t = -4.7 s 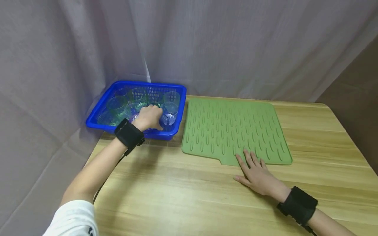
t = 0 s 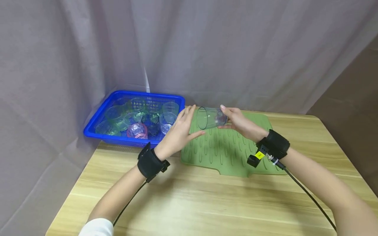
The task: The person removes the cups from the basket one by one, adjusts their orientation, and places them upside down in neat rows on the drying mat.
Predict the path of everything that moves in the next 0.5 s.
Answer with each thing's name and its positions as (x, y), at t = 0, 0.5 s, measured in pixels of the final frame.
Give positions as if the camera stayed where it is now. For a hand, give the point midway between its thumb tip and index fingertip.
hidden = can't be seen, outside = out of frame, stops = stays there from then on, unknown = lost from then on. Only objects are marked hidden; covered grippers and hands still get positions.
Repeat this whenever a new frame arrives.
blue-gray tinted glass cup: (211, 118) (212, 106)
left hand: (206, 119) (192, 137)
right hand: (225, 109) (224, 95)

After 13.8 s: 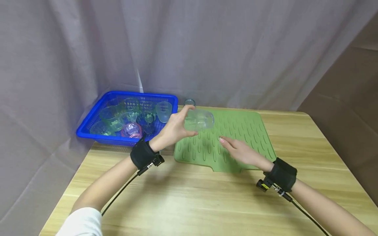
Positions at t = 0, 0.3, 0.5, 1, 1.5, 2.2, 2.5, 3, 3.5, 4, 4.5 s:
clear colorless cup: (199, 121) (204, 125) (208, 129) (211, 133) (214, 131) (222, 119) (223, 113) (221, 110) (216, 109) (210, 111) (205, 112)
left hand: (203, 121) (207, 125) (211, 130) (214, 130) (204, 133) (187, 139) (187, 140) stops
right hand: (226, 137) (227, 124) (225, 120) (223, 125) (228, 124) (238, 116) (240, 108) (236, 101) (226, 98) (215, 101) (208, 104)

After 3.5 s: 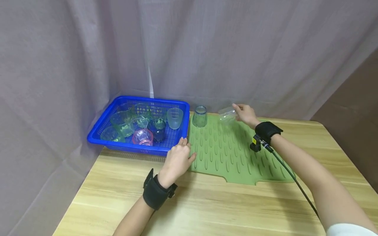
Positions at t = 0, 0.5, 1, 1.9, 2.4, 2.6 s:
clear colorless cup: (229, 115) (221, 118) (217, 119) stops
right hand: (239, 105) (227, 107) (220, 111) (218, 112) (223, 105) (229, 105)

